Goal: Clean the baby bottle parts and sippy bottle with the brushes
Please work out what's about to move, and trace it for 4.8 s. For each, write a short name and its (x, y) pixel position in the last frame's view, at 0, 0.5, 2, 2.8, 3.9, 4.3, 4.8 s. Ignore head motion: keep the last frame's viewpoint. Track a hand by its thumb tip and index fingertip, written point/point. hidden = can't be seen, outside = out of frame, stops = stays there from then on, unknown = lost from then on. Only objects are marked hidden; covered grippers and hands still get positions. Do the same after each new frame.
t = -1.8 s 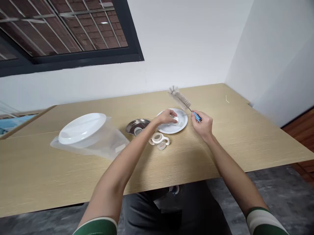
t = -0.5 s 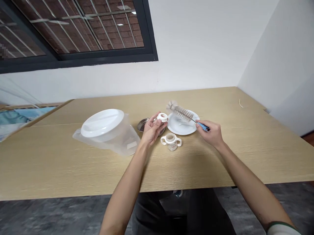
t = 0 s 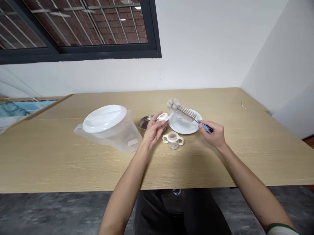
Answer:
bottle brush with blue handle: (189, 116) (187, 120) (191, 115) (191, 115) (215, 112) (207, 120) (208, 124)
white bottle collar ring: (163, 117) (164, 116) (158, 116) (155, 119) (158, 122) stops
left hand: (165, 121)/(162, 114) (165, 118)/(163, 116) (158, 115)/(157, 115) (158, 119)/(155, 116) (171, 114)/(169, 122) (187, 126)/(190, 124) (189, 122)/(189, 122)
right hand: (200, 125)/(197, 123) (198, 127)/(195, 125) (202, 124)/(198, 120) (202, 124)/(198, 120) (216, 120)/(214, 121) (207, 127)/(206, 129) (210, 120)/(209, 120)

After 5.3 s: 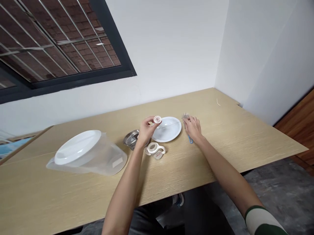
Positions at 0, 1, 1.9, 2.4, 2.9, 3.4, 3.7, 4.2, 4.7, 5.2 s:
clear nipple with weighted straw: (158, 120) (139, 126) (158, 134) (158, 135) (158, 135) (159, 135) stops
thin wire straw brush: hidden (187, 116) (161, 117) (157, 122) (153, 125) (156, 125) (159, 125) (157, 127) (157, 122) (156, 121)
left hand: (161, 121)/(160, 121) (145, 125)/(140, 122) (162, 134)/(160, 125) (162, 135)/(161, 126) (166, 134)/(161, 125) (168, 134)/(159, 123) (167, 134)/(157, 124) (168, 135)/(158, 126) (169, 137)/(161, 127) (168, 136)/(158, 126)
right hand: (186, 122)/(183, 121) (191, 115)/(190, 114) (168, 85)/(167, 95) (158, 93)/(159, 103) (149, 103)/(154, 111) (151, 117)/(154, 120) (153, 121)/(158, 123) (151, 117)/(154, 120) (151, 101)/(159, 108) (151, 101)/(159, 108)

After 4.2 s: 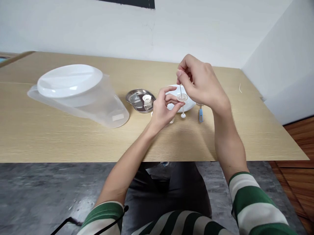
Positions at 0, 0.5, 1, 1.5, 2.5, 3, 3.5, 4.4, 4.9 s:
clear nipple with weighted straw: (182, 98) (185, 103) (182, 100) (179, 96) (187, 105) (188, 105) (188, 104) (179, 94) (190, 106)
thin wire straw brush: (181, 89) (190, 79) (190, 77) (179, 85) (189, 83) (192, 80) (191, 81) (178, 85) (193, 81)
left hand: (186, 104)/(176, 89) (185, 107)/(179, 93) (183, 105)/(176, 90) (181, 100)/(169, 84) (186, 109)/(180, 95) (188, 110)/(182, 96) (187, 109)/(181, 95) (182, 99)/(167, 85) (190, 112)/(183, 98)
right hand: (178, 71)/(182, 77) (198, 37)/(202, 56) (201, 36)/(204, 55) (177, 73)/(181, 79) (188, 54)/(195, 64) (194, 46)/(201, 57) (192, 47)/(200, 59) (175, 75)/(179, 79) (196, 39)/(201, 54)

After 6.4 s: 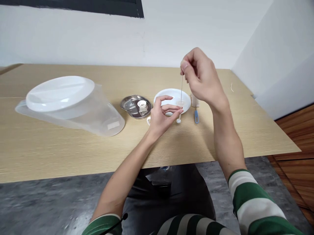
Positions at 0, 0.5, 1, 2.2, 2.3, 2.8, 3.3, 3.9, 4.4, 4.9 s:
clear nipple with weighted straw: (181, 105) (187, 112) (145, 87) (132, 94) (132, 94) (136, 101) hidden hidden hidden hidden
thin wire straw brush: (182, 86) (200, 79) (194, 77) (181, 102) (181, 103) (180, 102) (180, 102) (179, 103) (181, 103) (178, 103)
left hand: (183, 111)/(172, 100) (187, 118)/(178, 105) (157, 92)/(137, 85) unknown
right hand: (178, 62)/(185, 71) (218, 28)/(218, 46) (221, 50)/(220, 60) (195, 97)/(194, 99) (195, 97)/(194, 99) (195, 97)/(194, 99) (195, 98)/(193, 100) (193, 101)/(192, 105) (202, 98)/(204, 105) (191, 115)/(199, 117)

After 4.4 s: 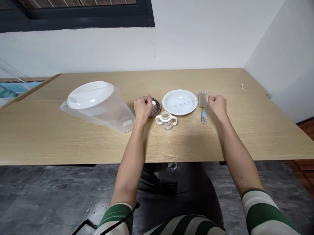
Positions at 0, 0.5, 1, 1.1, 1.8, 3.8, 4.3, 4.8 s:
bottle brush with blue handle: (203, 106) (203, 106) (203, 106) (203, 106) (203, 106) hidden (205, 76) (184, 106)
sippy bottle with white handles: (167, 119) (167, 119) (167, 119) (167, 119) (167, 119) (168, 119) (166, 114) (155, 115)
left hand: (149, 95)/(150, 106) (148, 94)/(155, 105) (139, 111)/(144, 121) (139, 123)/(143, 133) (139, 129)/(140, 138) (173, 127)/(165, 113) (171, 122)/(162, 106) (163, 119)/(156, 110)
right hand: (209, 98)/(211, 105) (198, 114)/(206, 116) unknown

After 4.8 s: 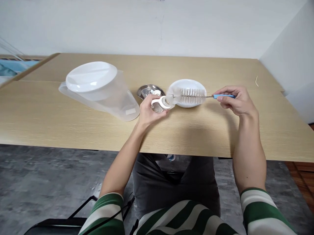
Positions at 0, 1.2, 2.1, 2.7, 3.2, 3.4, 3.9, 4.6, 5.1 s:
bottle brush with blue handle: (199, 97) (195, 105) (191, 106) (190, 105) (191, 103) (194, 101) (193, 99) (192, 101) (189, 105)
left hand: (168, 110)/(162, 100) (165, 113)/(165, 104) (164, 111)/(166, 103) (164, 111)/(165, 102) (168, 110)/(164, 101) (168, 109)/(163, 100) (167, 109)/(163, 101) (170, 112)/(165, 102) (167, 113)/(168, 104)
right hand: (215, 99)/(215, 96) (207, 106)/(205, 102) (201, 107)/(199, 103) (200, 106)/(199, 101) (199, 104)/(204, 97) (202, 100)/(207, 94) (203, 96)/(203, 92) (205, 99)/(206, 94) (202, 97)/(202, 100)

